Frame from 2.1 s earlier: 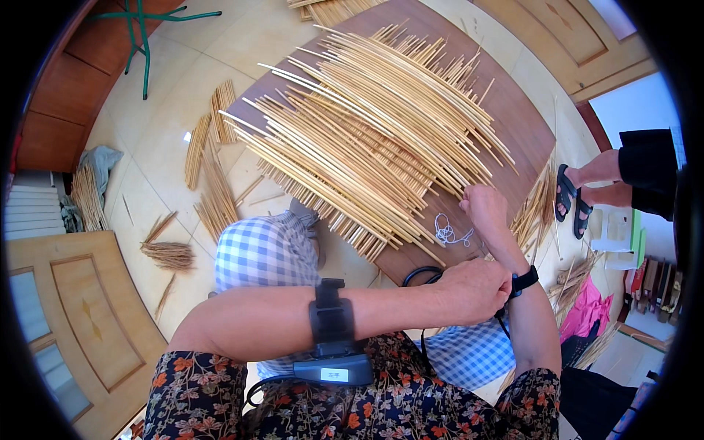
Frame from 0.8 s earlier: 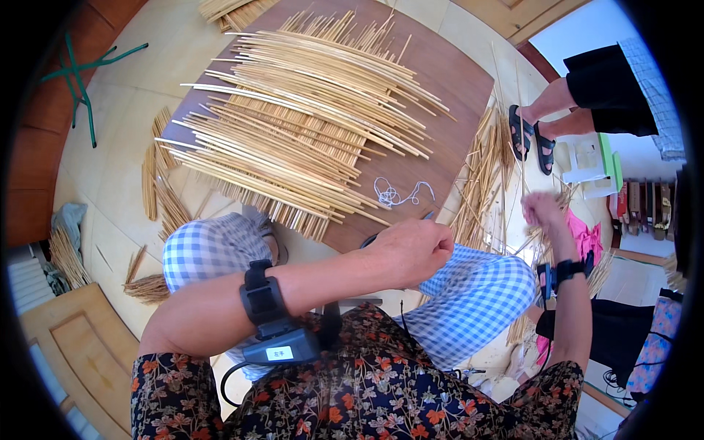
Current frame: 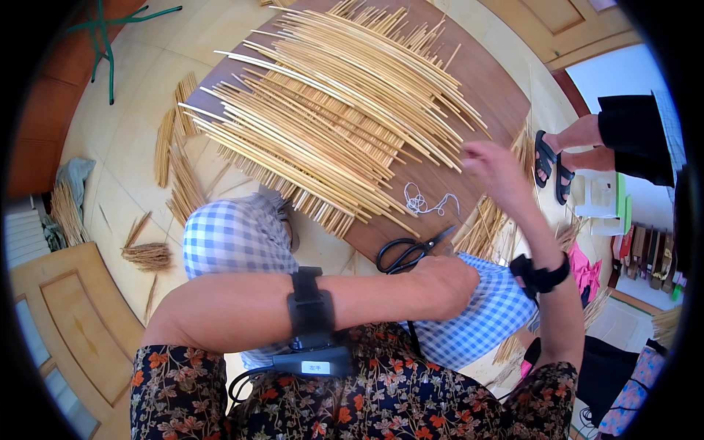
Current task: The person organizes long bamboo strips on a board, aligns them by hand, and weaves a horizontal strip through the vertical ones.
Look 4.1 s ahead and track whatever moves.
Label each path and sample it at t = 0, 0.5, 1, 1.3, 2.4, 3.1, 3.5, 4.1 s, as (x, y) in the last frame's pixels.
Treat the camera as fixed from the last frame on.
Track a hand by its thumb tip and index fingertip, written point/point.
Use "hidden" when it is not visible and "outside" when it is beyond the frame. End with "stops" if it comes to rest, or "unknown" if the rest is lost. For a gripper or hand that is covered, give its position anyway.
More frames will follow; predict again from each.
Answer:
left hand: (461, 295)/(456, 292) (449, 303)/(444, 301) (446, 304)/(443, 301) (446, 305)/(444, 304) (435, 310)/(438, 308) (430, 316)/(434, 312) (428, 315)/(432, 311) (428, 303)/(428, 301)
right hand: (467, 165)/(466, 155) (356, 166)/(355, 165) (341, 160)/(344, 136) (344, 147)/(358, 106) (340, 102)/(358, 71) (337, 110)/(352, 76) (335, 102)/(350, 66) (356, 75)/(377, 49)

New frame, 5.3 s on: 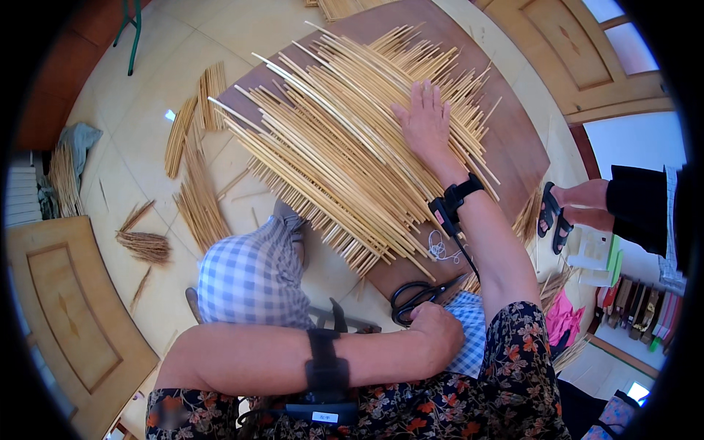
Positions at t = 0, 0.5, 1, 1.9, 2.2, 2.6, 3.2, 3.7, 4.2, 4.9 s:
right hand: (396, 105)/(419, 82) (378, 116)/(396, 86) (348, 151)/(351, 109) (334, 187)/(332, 138) unknown

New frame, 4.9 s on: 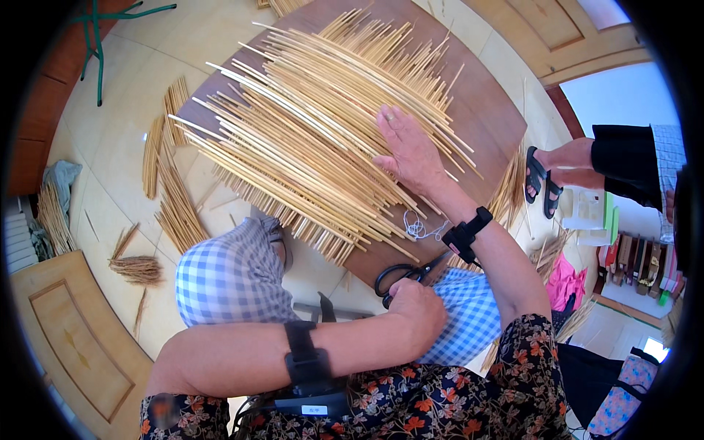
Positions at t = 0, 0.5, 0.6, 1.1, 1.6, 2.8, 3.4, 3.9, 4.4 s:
right hand: (375, 162)/(380, 117) (377, 135)/(390, 96) (377, 129)/(392, 92) unknown

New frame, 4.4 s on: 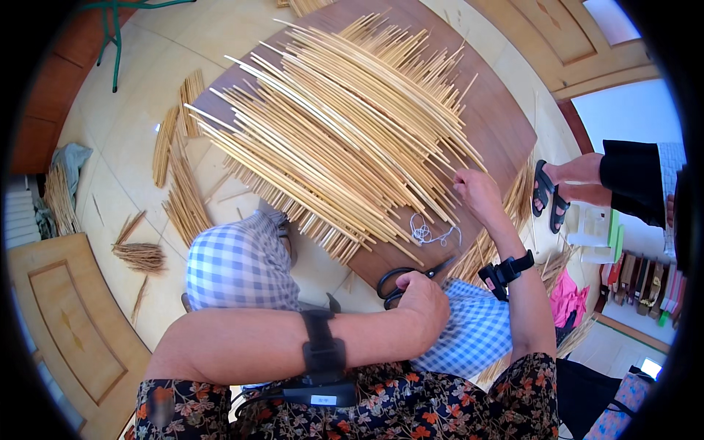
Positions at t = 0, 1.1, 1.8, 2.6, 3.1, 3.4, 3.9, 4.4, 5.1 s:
single long bamboo strip: (391, 110) (462, 133) (504, 181) (497, 192) (503, 176) (487, 164) hidden hidden hidden
left hand: (417, 316)/(419, 304) (480, 180)/(483, 181) (497, 230)/(490, 238) (511, 224)/(500, 243) (501, 231)/(488, 247) (504, 217)/(493, 233) (498, 209)/(493, 198) (458, 305)/(453, 298) (413, 327)/(415, 320)
right hand: (456, 185)/(459, 184) (457, 272)/(455, 271) (448, 287)/(440, 291) (434, 306)/(426, 315) (432, 295)/(422, 302) (430, 293)/(424, 299) (470, 263)/(463, 266) (497, 227)/(502, 223) (361, 174)/(370, 133)

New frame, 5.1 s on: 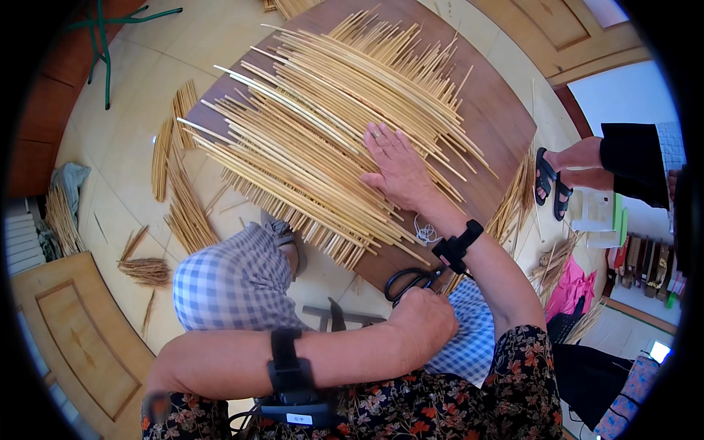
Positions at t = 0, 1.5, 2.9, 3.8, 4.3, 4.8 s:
left hand: (424, 329)/(426, 321) (432, 318)/(430, 316) (437, 311)/(432, 301) (435, 319)/(434, 309) (430, 322)/(430, 312) (312, 149)/(312, 143)

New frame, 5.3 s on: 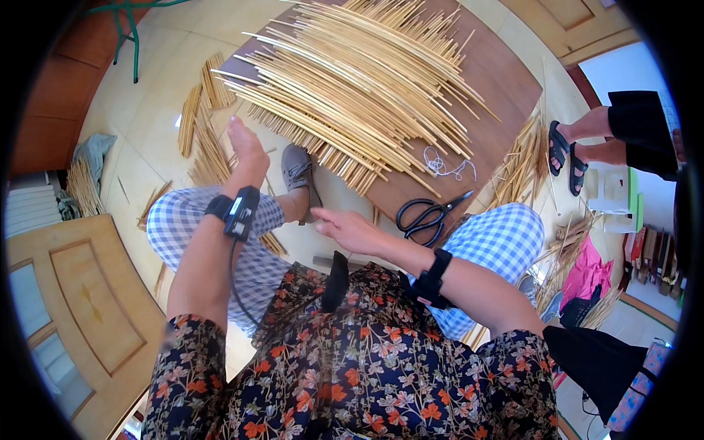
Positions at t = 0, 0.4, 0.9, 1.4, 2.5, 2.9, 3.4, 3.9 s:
pile of long bamboo strips: (354, 86) (354, 86) (354, 86) (354, 86) (362, 73) (353, 80) stops
left hand: (231, 120)/(241, 121) (239, 112)/(254, 97) (253, 100)/(267, 87) (233, 115)/(249, 103) (443, 285)/(441, 282) (455, 276)/(450, 270) (450, 281)/(446, 269) (446, 281)/(444, 269)
right hand: (320, 228)/(315, 215) (315, 203)/(311, 190) (323, 191)/(321, 184) (311, 203)/(309, 196) (388, 130)/(391, 114) (345, 130)/(348, 89) unknown

